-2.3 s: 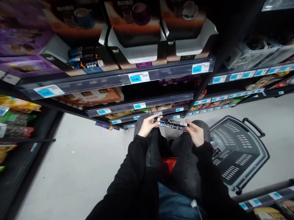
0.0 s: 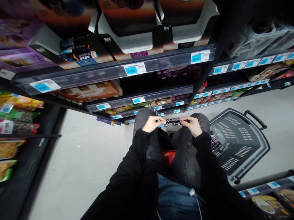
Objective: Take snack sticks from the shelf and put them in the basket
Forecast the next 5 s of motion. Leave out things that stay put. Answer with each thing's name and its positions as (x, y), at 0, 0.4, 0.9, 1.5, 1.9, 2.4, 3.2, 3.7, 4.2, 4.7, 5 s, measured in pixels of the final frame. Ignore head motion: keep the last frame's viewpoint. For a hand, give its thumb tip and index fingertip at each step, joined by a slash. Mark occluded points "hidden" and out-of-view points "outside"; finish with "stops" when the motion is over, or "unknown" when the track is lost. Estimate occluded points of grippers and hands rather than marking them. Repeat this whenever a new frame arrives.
black and blue snack stick packet: (172, 122) (173, 119) (174, 119) (176, 131) (176, 134) (176, 135) (175, 130) (177, 129) (167, 117) (169, 114) (173, 113)
left hand: (166, 122)/(166, 122) (167, 117)/(166, 120) (169, 118)/(166, 117) (172, 137)/(170, 136) (170, 146)/(172, 142) (181, 136)/(182, 137) (180, 127)/(181, 129) (179, 128)/(177, 124) (166, 114)/(164, 114) (161, 111)/(162, 113) (164, 113)/(162, 114)
right hand: (180, 121)/(180, 120) (182, 119)/(181, 119) (184, 118)/(184, 118) (185, 118)/(185, 115) (181, 118)/(178, 121) (180, 118)/(177, 121) (179, 121)/(180, 121) (177, 120)/(177, 121) (173, 125)/(172, 121) (182, 118)/(180, 115) (188, 115)/(187, 113)

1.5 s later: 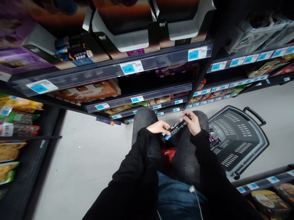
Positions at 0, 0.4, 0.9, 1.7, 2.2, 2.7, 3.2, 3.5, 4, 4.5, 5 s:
black and blue snack stick packet: (175, 129) (175, 132) (175, 133) (174, 128) (176, 127) (166, 115) (168, 113) (171, 111) (174, 111) (179, 116) (180, 120)
left hand: (171, 135)/(170, 134) (169, 144)/(172, 140) (179, 133)/(182, 134) (179, 125)/(180, 127) (178, 126)/(176, 122) (165, 112)/(163, 113) (160, 109)/(160, 112) (162, 111)/(161, 113) (159, 110)/(162, 111) (172, 123)/(171, 118) (179, 129)/(177, 126)
right hand: (183, 116)/(184, 113) (180, 116)/(177, 119) (179, 116)/(176, 119) (177, 119)/(179, 119) (176, 118)/(176, 119) (172, 123)/(171, 119) (180, 116)/(179, 113) (186, 112)/(185, 111) (190, 112)/(189, 111) (189, 114)/(194, 109) (183, 116)/(189, 109)

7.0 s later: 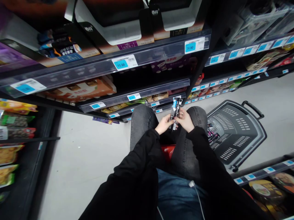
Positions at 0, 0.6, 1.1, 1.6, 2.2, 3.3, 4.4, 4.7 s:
black and blue snack stick packet: (175, 112) (179, 113) (182, 115) (183, 117) (183, 119) (168, 112) (161, 109) (162, 110)
left hand: (177, 121)/(176, 118) (181, 128)/(180, 125) (181, 131)/(181, 128) (180, 131)/(180, 130) (178, 133)/(179, 131) (171, 114)/(172, 114) (159, 107)/(162, 108) (162, 108)/(161, 109)
right hand: (175, 117)/(177, 110) (180, 111)/(180, 111) (186, 109)/(184, 109) (190, 109)/(189, 108) (193, 108)/(193, 110) (172, 118)/(171, 107) (170, 120)/(167, 114) (170, 120)/(168, 114)

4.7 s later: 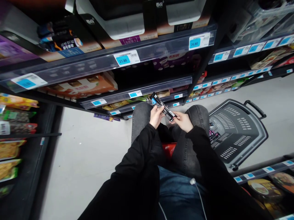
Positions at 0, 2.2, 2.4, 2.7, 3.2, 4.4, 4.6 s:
black and blue snack stick packet: hidden hidden hidden hidden (24, 32) (174, 114) (176, 114)
left hand: (163, 106)/(162, 107) (49, 34)/(50, 24) (66, 32)/(67, 28) unknown

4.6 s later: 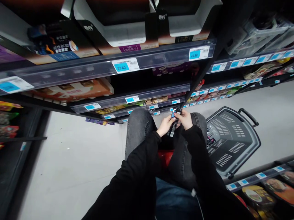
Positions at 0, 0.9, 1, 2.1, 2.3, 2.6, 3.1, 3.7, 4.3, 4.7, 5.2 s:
black and blue snack stick packet: (175, 122) (179, 120) (179, 120) (175, 111) (171, 109) (171, 109) (171, 108) (170, 109) (175, 114) (178, 120) (178, 121)
left hand: (177, 118)/(177, 118) (181, 128)/(181, 126) (181, 129)/(181, 128) (167, 115)/(166, 113) (161, 109)/(160, 110) (162, 109)/(160, 111) (162, 109)/(161, 110) (160, 108)/(159, 106) (166, 118)/(168, 112) (173, 133)/(175, 129) (174, 124)/(178, 129)
right hand: (174, 113)/(175, 113) (178, 110)/(180, 109) (179, 109)/(181, 109) (185, 107)/(185, 107) (185, 107)/(184, 108) (188, 106)/(185, 107) (188, 106)/(185, 106) (184, 107)/(183, 108) (193, 106)/(189, 103) (189, 108)/(185, 102) (189, 106)/(185, 102)

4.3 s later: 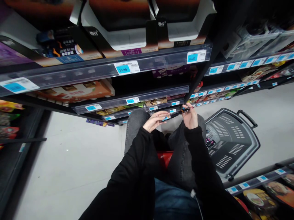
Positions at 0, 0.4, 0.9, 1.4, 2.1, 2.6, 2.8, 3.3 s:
black and blue snack stick packet: (175, 114) (177, 121) (177, 122) (176, 120) (174, 120) (172, 123) (172, 124) (170, 121)
left hand: (165, 118)/(168, 113) (172, 133)/(174, 130) (173, 124)/(177, 129) (175, 127)/(173, 124) (175, 119)/(176, 121) (167, 113)/(167, 110) (167, 113)/(168, 112) (168, 113)/(168, 113)
right hand: (191, 107)/(188, 104) (188, 109)/(184, 103) (188, 107)/(184, 103) (188, 107)/(183, 104) (179, 110)/(177, 110) (171, 114)/(171, 112) (170, 114)/(171, 112) (171, 114)/(169, 113)

